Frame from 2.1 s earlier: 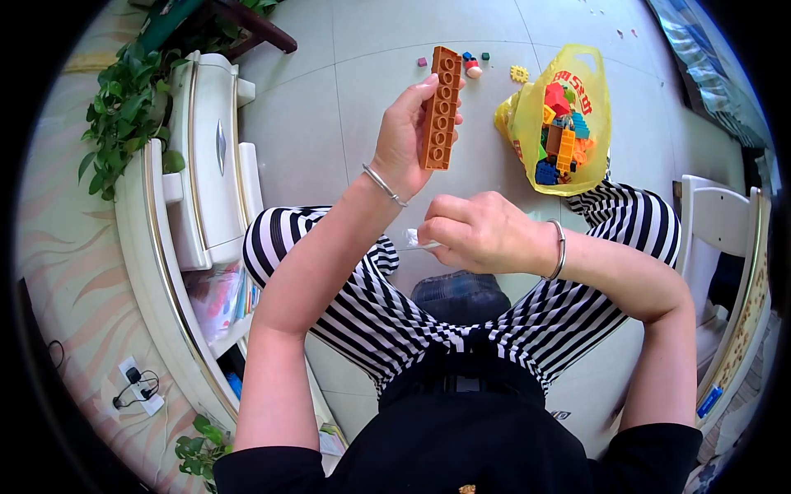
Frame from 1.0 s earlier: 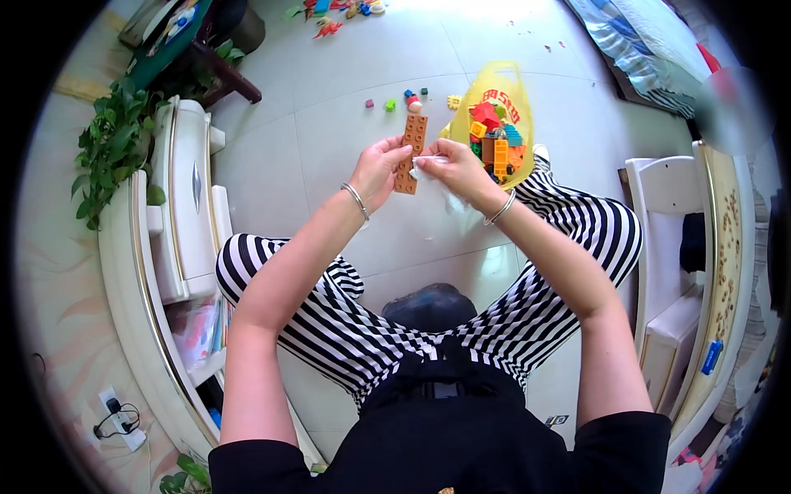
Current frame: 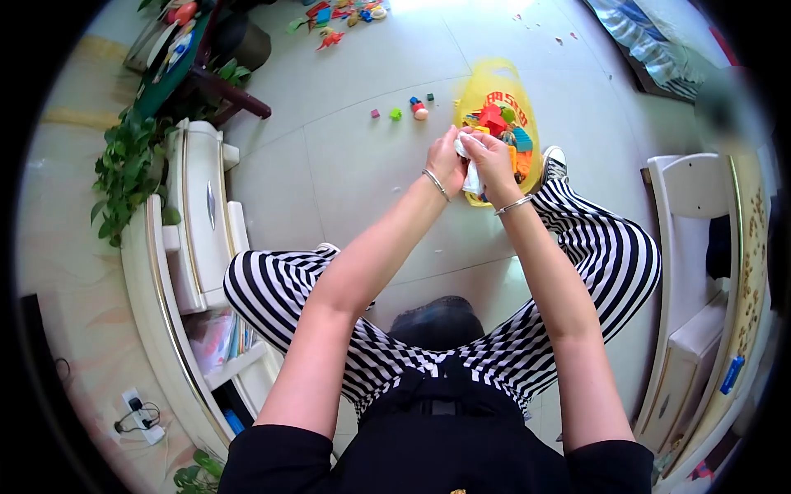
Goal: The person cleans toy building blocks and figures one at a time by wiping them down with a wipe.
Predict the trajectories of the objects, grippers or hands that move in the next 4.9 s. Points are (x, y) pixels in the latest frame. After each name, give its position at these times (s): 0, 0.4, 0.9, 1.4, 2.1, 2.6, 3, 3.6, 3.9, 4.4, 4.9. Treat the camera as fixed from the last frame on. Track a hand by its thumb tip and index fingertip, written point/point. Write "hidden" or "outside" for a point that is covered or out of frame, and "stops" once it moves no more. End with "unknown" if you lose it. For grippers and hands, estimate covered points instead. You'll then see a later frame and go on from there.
white wipe: (470, 167) (394, 156) (394, 132) (398, 134) (391, 140) (409, 160) (419, 147) (418, 152) (420, 149) (416, 158) (420, 162)
lime green building block: (395, 114) (395, 114) (395, 114) (399, 115) (359, 122) (377, 145) (381, 155) (384, 162) (383, 161) (375, 152) (383, 160)
left hand: (451, 128)/(471, 130) (378, 130)/(393, 127) (383, 118)/(389, 118) (398, 115)/(398, 120) (347, 122)/(360, 117) (368, 141)/(385, 137) (372, 146)/(388, 143) (372, 152)/(388, 147) (373, 151)/(387, 148) (376, 158)/(390, 136) (388, 170)/(393, 143)
right hand: (463, 137)/(458, 140) (390, 132)/(388, 137) (397, 115)/(396, 119) (397, 115)/(396, 117) (364, 130)/(375, 114) (384, 156)/(396, 150) (394, 133)/(403, 127) (389, 143)/(393, 139) (392, 139)/(395, 134) (389, 146)/(389, 142) (389, 153)/(394, 149)

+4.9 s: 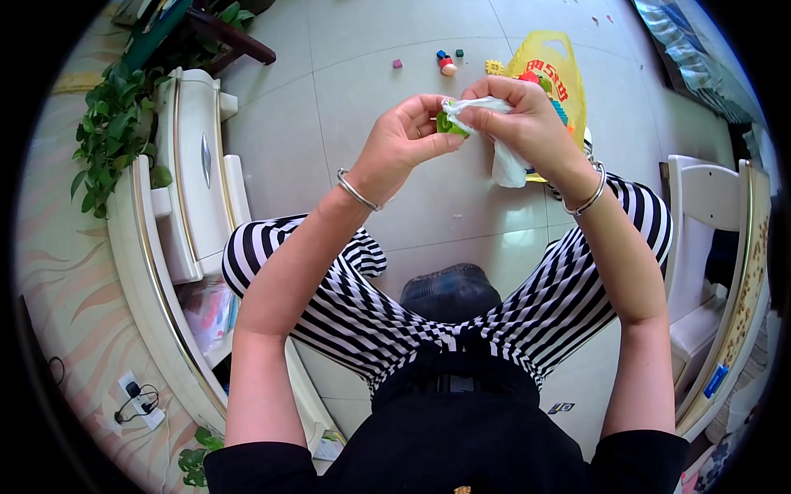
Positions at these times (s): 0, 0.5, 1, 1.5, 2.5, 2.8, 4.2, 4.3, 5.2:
white wipe: (497, 133) (502, 118) (499, 118) (490, 119) (468, 102) (469, 113) (484, 112) (486, 104) (498, 109)
lime green building block: (450, 123) (464, 122) (452, 116) (435, 109) (434, 93) (419, 95) (435, 103) (438, 104) (434, 110)
left hand: (453, 135)/(455, 103) (455, 140)/(465, 107) (431, 99)/(468, 103) (408, 92)/(438, 104) (412, 100)/(438, 97) (401, 96)/(418, 92) (423, 103)/(442, 92) (426, 104)/(443, 92) (423, 104)/(445, 98)
right hand: (463, 116)/(462, 111) (476, 96)/(473, 90) (472, 93)/(469, 91) (462, 98)/(464, 95) (455, 100)/(459, 90) (454, 114)/(457, 104) (471, 115)/(469, 86) (470, 111)/(470, 83) (481, 92)/(479, 80)

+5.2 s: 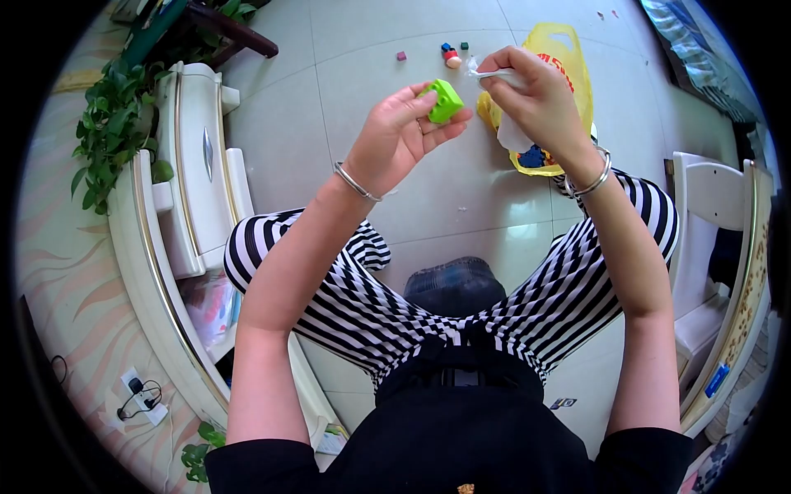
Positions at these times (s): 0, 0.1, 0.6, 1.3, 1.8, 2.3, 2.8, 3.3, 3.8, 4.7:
white wipe: (507, 101) (491, 105) (462, 101) (495, 96) (485, 105) (459, 124) (495, 127) (516, 172) (558, 158) (410, 77)
lime green building block: (441, 101) (432, 92) (428, 90) (439, 103) (441, 110) (432, 111) (446, 114) (476, 114) (559, 114) (540, 115)
left hand: (431, 94)/(452, 89) (418, 86)/(446, 83) (406, 83)/(440, 79) (410, 81)/(448, 97) (440, 94)/(445, 95) (449, 131)/(440, 98) (457, 134)/(448, 102) (481, 120)/(487, 98) (557, 112)/(556, 109) (402, 59)/(406, 57)
right hand: (490, 83)/(488, 71) (479, 94)/(477, 81) (468, 106)/(466, 96) (481, 84)/(477, 72) (464, 98)/(464, 86) (459, 123)/(448, 113) (474, 105)/(471, 99) (496, 142)/(490, 124) (567, 134)/(562, 119) (412, 55)/(410, 58)

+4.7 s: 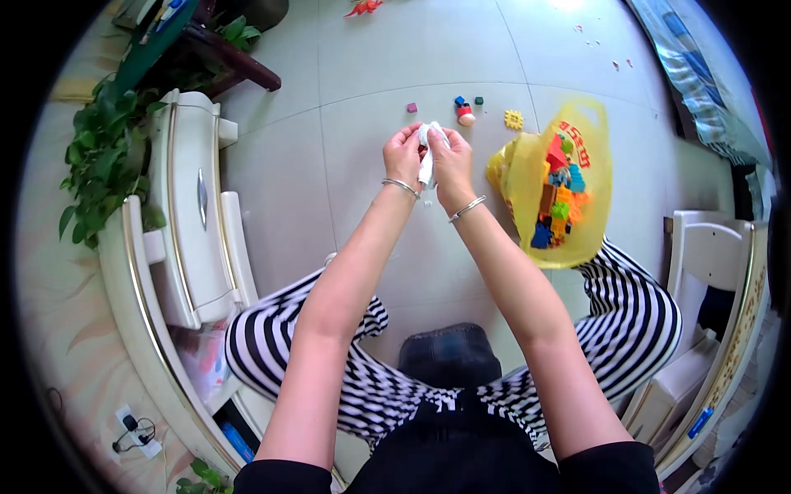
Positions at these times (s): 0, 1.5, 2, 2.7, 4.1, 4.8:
white wipe: (428, 154) (540, 224) (513, 234) (498, 269) (523, 262) (531, 255)
small purple cube: (412, 107) (477, 198) (476, 227) (462, 223) (480, 239) (489, 255)
left hand: (420, 129)/(423, 125) (453, 201)/(470, 185) (453, 223)/(471, 211) (440, 220)/(460, 214) (483, 249)/(484, 219) (493, 267)/(488, 218)
right hand: (432, 129)/(428, 130) (532, 210)/(529, 195) (506, 234)/(503, 223) (491, 244)/(491, 234) (507, 261)/(511, 247) (510, 246)/(515, 228)

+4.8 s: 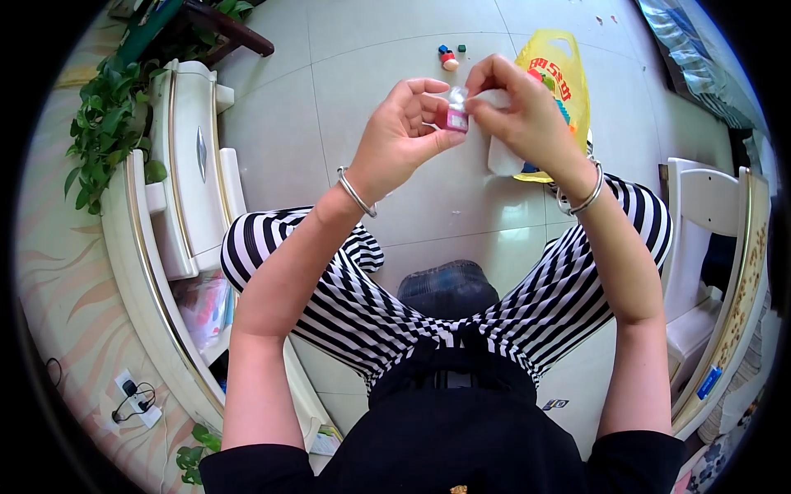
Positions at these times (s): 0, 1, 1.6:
white wipe: (494, 117) (488, 103) (489, 113)
left hand: (460, 133)/(451, 93) (456, 136)/(450, 114) (454, 130)/(441, 82)

